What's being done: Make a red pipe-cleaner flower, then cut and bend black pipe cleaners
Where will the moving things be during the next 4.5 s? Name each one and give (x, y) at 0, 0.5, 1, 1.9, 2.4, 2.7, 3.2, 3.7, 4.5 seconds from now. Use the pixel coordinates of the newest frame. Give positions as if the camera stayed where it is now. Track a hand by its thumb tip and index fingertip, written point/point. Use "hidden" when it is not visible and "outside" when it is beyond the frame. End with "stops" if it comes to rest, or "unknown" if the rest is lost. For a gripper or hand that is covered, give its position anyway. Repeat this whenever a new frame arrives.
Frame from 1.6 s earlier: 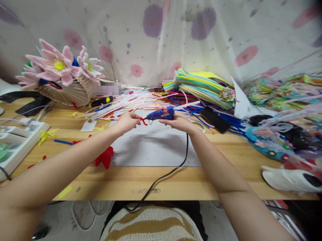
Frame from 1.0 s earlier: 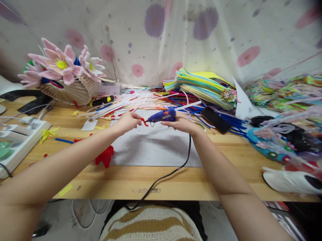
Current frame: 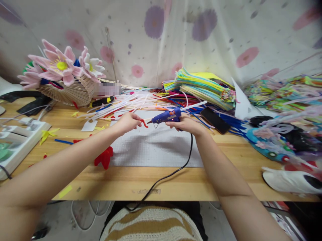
blue hot glue gun: (169, 116) (174, 120) (179, 121) stops
red pipe-cleaner flower with stem: (104, 156) (103, 155) (104, 155) (104, 155) (101, 146) (102, 146) (107, 153) (107, 154) (102, 147)
right hand: (166, 124)/(168, 125) (170, 123)/(173, 124) (157, 128)/(158, 125) (147, 117)/(147, 120) (148, 121)/(147, 121) (147, 126)/(147, 126) (151, 112)/(151, 113) (145, 121)/(144, 125) (147, 122)/(147, 123)

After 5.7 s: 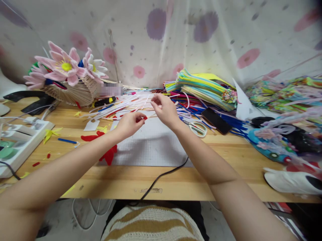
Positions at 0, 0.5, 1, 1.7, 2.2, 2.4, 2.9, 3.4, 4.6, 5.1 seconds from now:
blue hot glue gun: (177, 121) (177, 121) (177, 121) (175, 120) (174, 120) (171, 121) stops
left hand: (143, 121)/(146, 119) (145, 120)/(147, 121) (146, 121)/(148, 121) (149, 122)/(149, 121) (150, 122)/(150, 123) (148, 122)/(148, 123) (147, 122)/(148, 123) stops
right hand: (152, 104)/(151, 103) (144, 120)/(143, 122) (147, 122)/(147, 126) (173, 125)/(175, 124) (169, 127)/(170, 128) (166, 127)/(168, 129) (165, 127)/(166, 127) (164, 126)/(165, 128) (165, 126)/(166, 128) (165, 127)/(168, 130)

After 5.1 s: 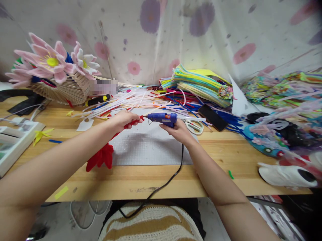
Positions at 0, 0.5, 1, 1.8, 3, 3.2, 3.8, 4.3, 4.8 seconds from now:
blue hot glue gun: (165, 118) (164, 119) (170, 117) (172, 119) stops
red pipe-cleaner flower with stem: (103, 156) (102, 156) (102, 156) (100, 154) (102, 156) (102, 157) (98, 153) (93, 143) (100, 157)
left hand: (140, 121)/(141, 121) (140, 121)/(141, 122) (139, 121)/(141, 122) (135, 119)/(136, 119) (142, 122)/(143, 123) (144, 124)/(144, 125) (147, 128)/(145, 130) (143, 127)/(142, 125) (145, 126)/(144, 126)
right hand: (160, 125)/(164, 128) (160, 126)/(163, 128) (164, 124)/(167, 127) (174, 130)/(180, 128) (143, 119)/(145, 120) (141, 119)/(146, 121) (147, 125)/(147, 125) (146, 123)/(146, 124) (146, 121)/(146, 123)

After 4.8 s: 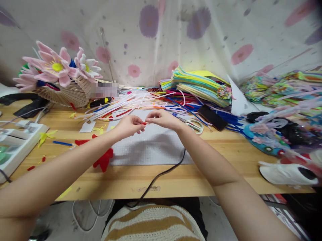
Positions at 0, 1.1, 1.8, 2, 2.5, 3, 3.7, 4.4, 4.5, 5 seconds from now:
red pipe-cleaner flower with stem: (103, 157) hidden (79, 141) (78, 143) (87, 147) (95, 160) (90, 161) (87, 138) (83, 140) (72, 120)
white-handled scissors: (194, 125) (191, 124) (204, 137) (203, 137) (198, 130) (191, 131) (191, 131) (191, 131) (191, 131) (198, 130)
right hand: (146, 121)/(146, 123) (192, 126)/(189, 123) (205, 140)/(206, 138) (205, 138)/(206, 137) (198, 131)/(200, 132) (156, 138)/(158, 136) (153, 142)/(150, 135) (187, 133)/(188, 133) (191, 130)/(192, 130) (200, 132)/(201, 128)

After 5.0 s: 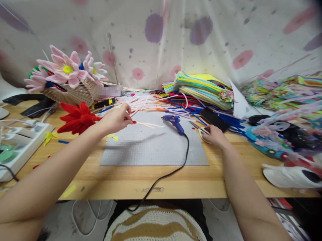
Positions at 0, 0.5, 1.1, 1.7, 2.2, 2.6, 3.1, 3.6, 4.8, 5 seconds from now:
red pipe-cleaner flower with stem: (80, 118) (86, 123) (85, 124) (64, 117) (94, 117) (93, 118) (92, 118) (91, 117) (84, 114) (85, 112)
white-handled scissors: (202, 131) (216, 114) (184, 114) (178, 122) (163, 129) (161, 129) (161, 130) (160, 129) (163, 125) (163, 126)
left hand: (132, 122)/(130, 114) (136, 125)/(133, 115) (132, 126)/(127, 119) (119, 121)/(116, 112) (137, 128)/(133, 121) (135, 128)/(132, 122) (136, 127)/(131, 119) (135, 127)/(130, 119) (132, 124)/(130, 124) (132, 124)/(130, 125)
right hand: (202, 134)/(204, 130) (212, 121)/(213, 119) (173, 117)/(182, 116) (172, 127)/(178, 121) (160, 137)/(164, 126) (158, 137)/(163, 127) (158, 137)/(163, 127) (156, 136)/(162, 127) (161, 136)/(165, 127) (160, 136)/(164, 127)

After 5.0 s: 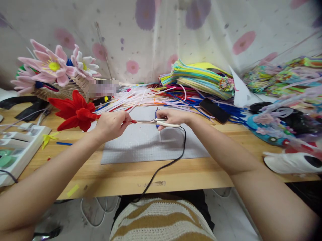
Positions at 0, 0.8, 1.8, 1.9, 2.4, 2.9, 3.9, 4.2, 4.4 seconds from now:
red pipe-cleaner flower with stem: (77, 112) (70, 110) (72, 112) (77, 113) (85, 129) (86, 120) (83, 105) (82, 107) (82, 108)
white-handled scissors: (157, 122) (158, 123) (159, 105) (151, 107) (141, 114) (138, 124) (157, 126) (154, 127) (154, 128)
left hand: (129, 121)/(127, 122) (130, 123)/(131, 124) (132, 125)/(134, 125) (133, 125)/(135, 125) (119, 127)/(114, 124) (100, 117)/(98, 125) (99, 107)/(95, 112) unknown
right hand: (158, 131)/(163, 122) (159, 131)/(162, 125) (158, 118)/(160, 111) (150, 120)/(153, 111) (136, 126)/(143, 117) (137, 133)/(142, 123) (157, 134)/(161, 126) (154, 135)/(158, 126) (154, 136)/(159, 128)

